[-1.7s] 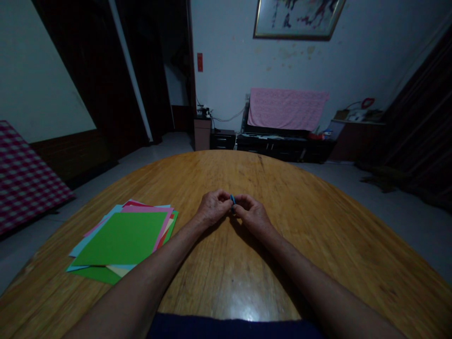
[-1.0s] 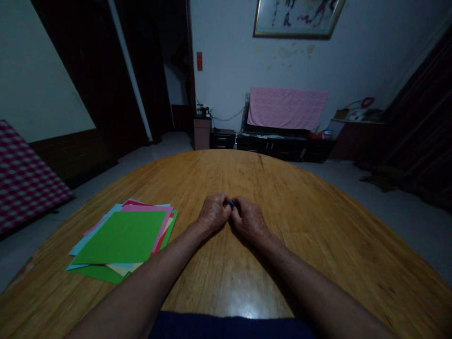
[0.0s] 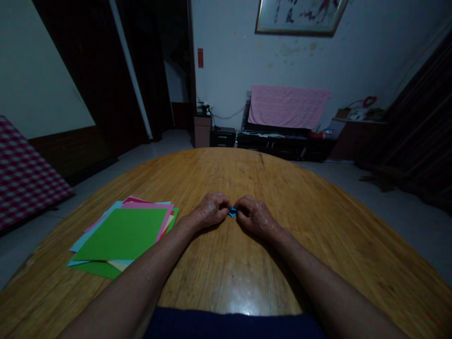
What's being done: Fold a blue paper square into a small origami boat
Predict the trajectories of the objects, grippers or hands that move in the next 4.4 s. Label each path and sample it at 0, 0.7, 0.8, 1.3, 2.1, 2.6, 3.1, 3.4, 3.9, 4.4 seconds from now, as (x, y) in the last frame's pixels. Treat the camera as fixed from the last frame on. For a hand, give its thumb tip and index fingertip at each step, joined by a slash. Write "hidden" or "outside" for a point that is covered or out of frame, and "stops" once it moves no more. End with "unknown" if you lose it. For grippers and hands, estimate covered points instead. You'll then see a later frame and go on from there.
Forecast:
folded blue origami paper: (233, 212) (232, 210) (232, 211) (232, 212) (235, 207) (235, 204) (234, 202) (230, 209) (233, 205) (234, 202)
left hand: (226, 210)/(231, 212) (229, 211)/(227, 211) (230, 212)/(227, 210) (229, 215)/(228, 214) (233, 207)/(234, 208) (232, 203)/(231, 203) (234, 205)/(230, 206) (233, 203)/(230, 206) (233, 200)/(230, 202) (234, 204)/(228, 202)
right hand: (241, 213)/(235, 212) (236, 212)/(235, 210) (236, 213)/(234, 210) (237, 215)/(233, 209) (232, 212)/(232, 212) (231, 209)/(233, 217) (230, 209)/(234, 218) (232, 207)/(235, 220) (230, 208)/(230, 215) (229, 209)/(230, 216)

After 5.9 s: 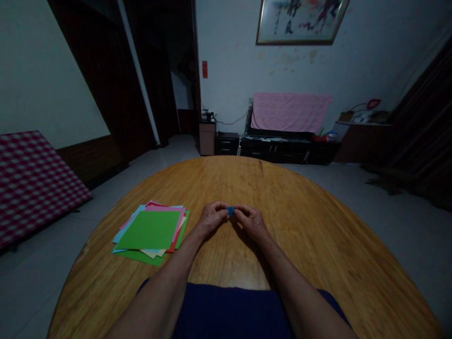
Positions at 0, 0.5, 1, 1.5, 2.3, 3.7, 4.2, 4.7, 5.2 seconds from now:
left hand: (231, 213)/(231, 211) (230, 210)/(233, 210) (230, 214)/(234, 215) (229, 214)/(233, 215) (225, 208)/(225, 206) (224, 207)/(221, 205) (226, 208)/(225, 205) (227, 208)/(226, 205) (227, 213)/(226, 211)
right hand: (235, 210)/(232, 210) (232, 209)/(231, 211) (234, 211)/(234, 215) (235, 212)/(233, 215) (237, 209)/(236, 209) (230, 214)/(233, 215) (227, 215)/(233, 203) (228, 213)/(232, 199) (234, 216)/(232, 215)

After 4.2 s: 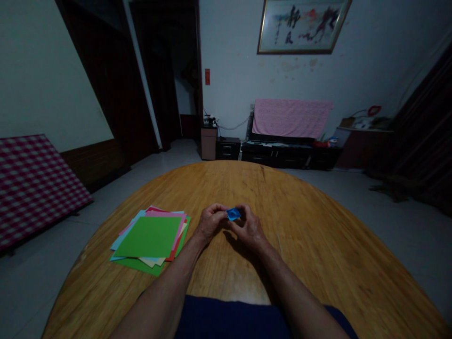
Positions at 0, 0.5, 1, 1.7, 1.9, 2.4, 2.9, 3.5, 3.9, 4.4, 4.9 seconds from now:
folded blue origami paper: (233, 214) (233, 213) (232, 220) (231, 218) (232, 218) (233, 217) (237, 218) (231, 223) (232, 223) (235, 223) (237, 223)
left hand: (228, 214)/(227, 211) (229, 215)/(227, 211) (229, 220)/(228, 218) (228, 213)/(231, 212) (228, 213)/(230, 212) (225, 214)/(227, 211) (234, 224)/(234, 223) (228, 227)/(229, 229) stops
right hand: (229, 222)/(235, 209) (230, 220)/(234, 205) (236, 223)/(234, 222) (234, 219)/(233, 216) (235, 219)/(232, 218) (229, 222)/(232, 219) (234, 221)/(234, 219) (234, 227)/(230, 225) (235, 225)/(236, 230) (235, 230)/(231, 216) (235, 230)/(233, 220)

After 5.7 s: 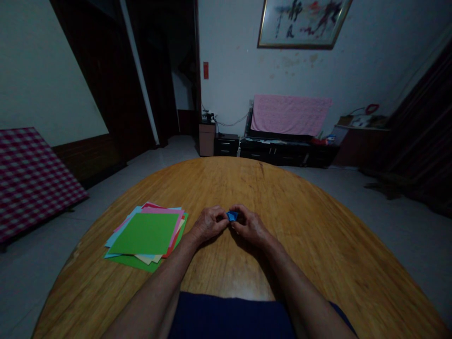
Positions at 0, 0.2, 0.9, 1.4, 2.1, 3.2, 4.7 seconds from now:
left hand: (227, 220)/(227, 224) (226, 223)/(226, 225) (225, 224)/(227, 227) (226, 223)/(227, 225) (226, 222)/(228, 222) (223, 219)/(226, 221) (227, 218)/(230, 215)
right hand: (233, 223)/(229, 211) (235, 224)/(230, 221) (234, 227)/(230, 221) (234, 226)/(231, 223) (233, 225)/(229, 223) (234, 222)/(235, 224) (232, 222)/(231, 220)

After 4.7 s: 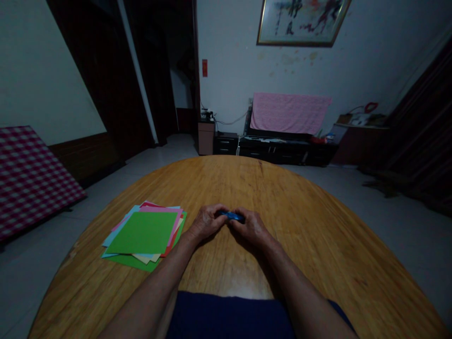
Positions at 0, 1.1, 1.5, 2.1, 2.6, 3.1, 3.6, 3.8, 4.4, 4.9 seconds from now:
left hand: (226, 217)/(230, 213) (225, 217)/(227, 217) (226, 217)/(229, 216) (232, 215)/(228, 202) (229, 213)/(232, 206) (232, 221)/(234, 206) (232, 223)/(232, 209) (229, 222)/(234, 210) (229, 219)/(230, 205) (231, 217)/(232, 207)
right hand: (231, 220)/(230, 218) (236, 218)/(234, 214) (237, 218)/(233, 220) (235, 212)/(235, 218) (234, 209)/(232, 208) (231, 219)/(227, 213) (237, 216)/(233, 212) (236, 215)/(232, 211) (239, 211)/(237, 210) (244, 210)/(243, 209)

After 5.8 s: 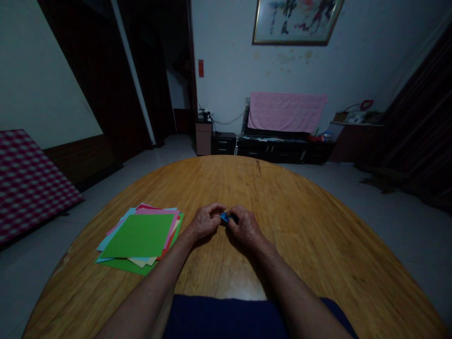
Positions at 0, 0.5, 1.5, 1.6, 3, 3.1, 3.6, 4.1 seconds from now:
right hand: (232, 219)/(226, 217) (230, 218)/(225, 219) (229, 217)/(228, 216) (228, 218)/(227, 216) (227, 217)/(226, 207) (228, 217)/(226, 207) (229, 216)/(228, 204) (229, 219)/(224, 219)

